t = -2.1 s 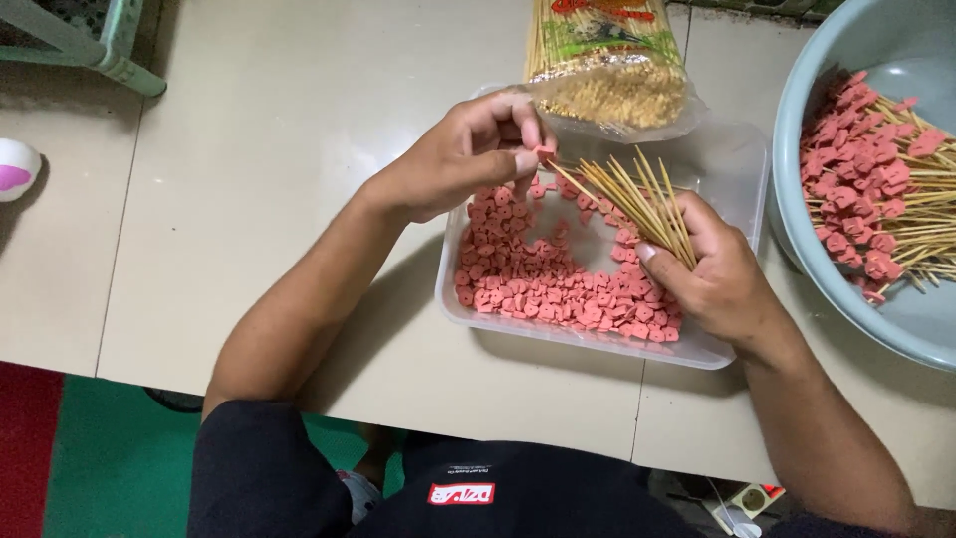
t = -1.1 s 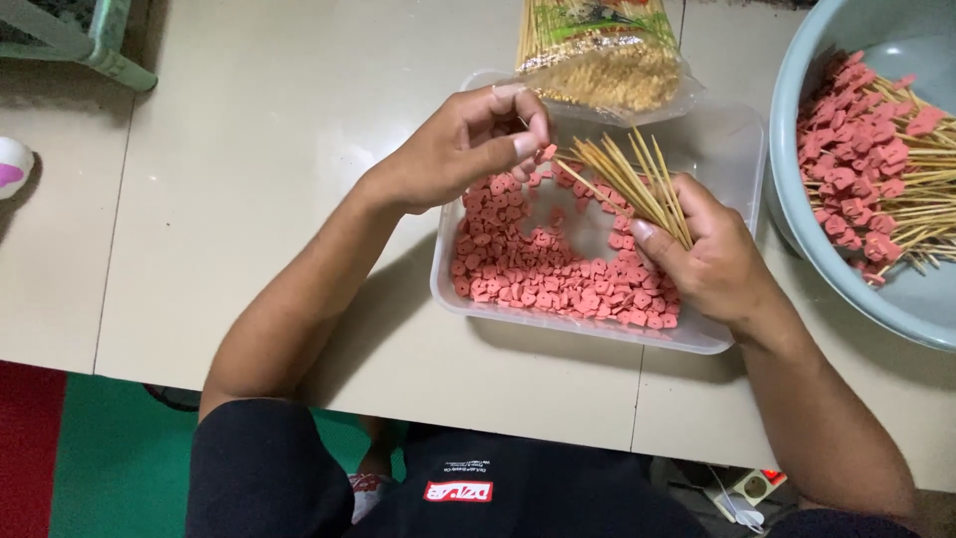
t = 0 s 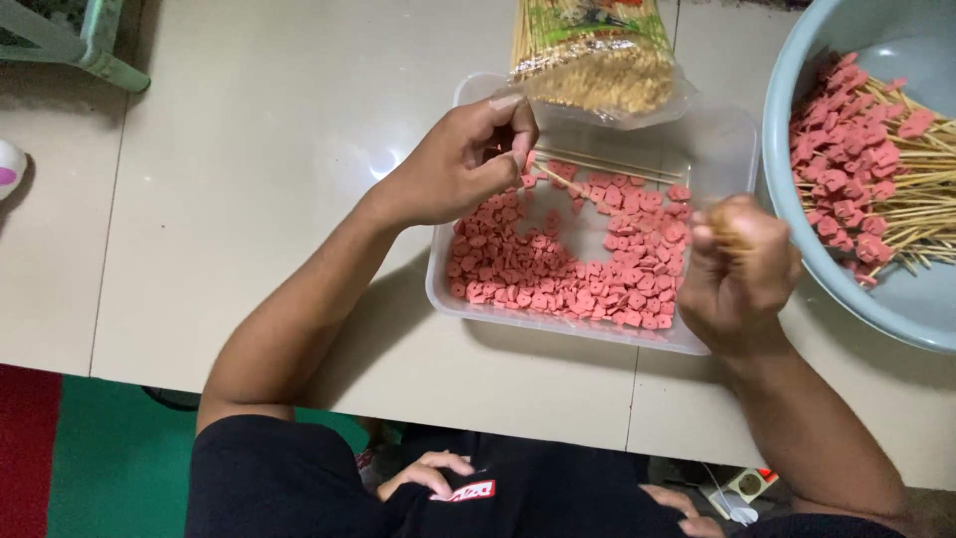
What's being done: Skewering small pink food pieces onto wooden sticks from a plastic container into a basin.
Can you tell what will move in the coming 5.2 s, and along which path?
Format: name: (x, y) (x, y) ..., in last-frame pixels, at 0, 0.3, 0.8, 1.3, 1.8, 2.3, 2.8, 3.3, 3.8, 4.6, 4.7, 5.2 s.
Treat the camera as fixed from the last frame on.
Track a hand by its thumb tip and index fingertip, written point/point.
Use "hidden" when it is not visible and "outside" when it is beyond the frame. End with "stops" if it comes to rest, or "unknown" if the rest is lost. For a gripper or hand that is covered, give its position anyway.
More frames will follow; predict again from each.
bundle of wooden skewers: (727, 235) (631, 214) (628, 192) (611, 162) (611, 177) (612, 210) stops
left hand: (510, 167)/(517, 160) (502, 161)/(513, 156) (496, 152)/(504, 139) (512, 233)/(516, 220) (504, 225)/(522, 206) (492, 224)/(519, 207) (484, 225)/(522, 196) (495, 214)/(522, 191) (494, 216)/(521, 196) (499, 226)/(519, 210) (498, 227)/(520, 211) (518, 247)/(529, 220)
right hand: (702, 216)/(715, 218) (661, 240)/(641, 195) (651, 203)/(636, 187) (619, 180)/(631, 179) (603, 204)/(600, 174) (624, 237)/(611, 225) (626, 237)/(608, 220) (629, 237)/(606, 211) stops

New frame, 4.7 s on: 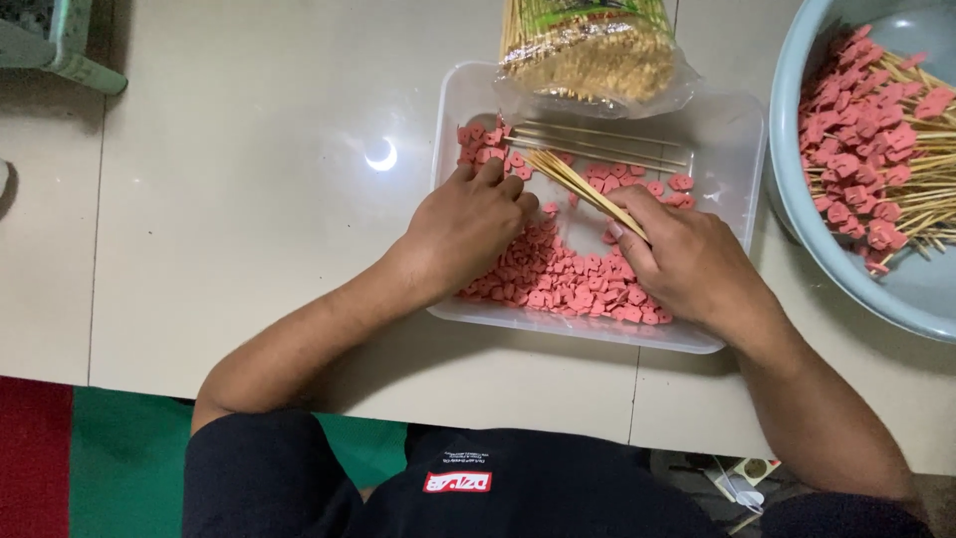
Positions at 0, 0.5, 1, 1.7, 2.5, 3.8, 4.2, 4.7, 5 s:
bundle of wooden skewers: (606, 205) (610, 202) (610, 199) (630, 196) (653, 195) stops
left hand: (492, 224)/(514, 206) (513, 245)/(524, 216) (507, 236)/(530, 221) (512, 240)/(542, 225) (557, 198)/(587, 195) (542, 132)/(558, 115) (540, 130)/(558, 119) (538, 125)/(554, 112) (536, 127)/(553, 112)
right hand: (623, 235)/(602, 207) (624, 231)/(602, 205) (621, 230)/(603, 203) (624, 226)/(612, 192) (646, 223)/(649, 195) (639, 221)/(640, 204) (638, 227)/(641, 202) (632, 225)/(639, 207) (636, 222)/(637, 210)

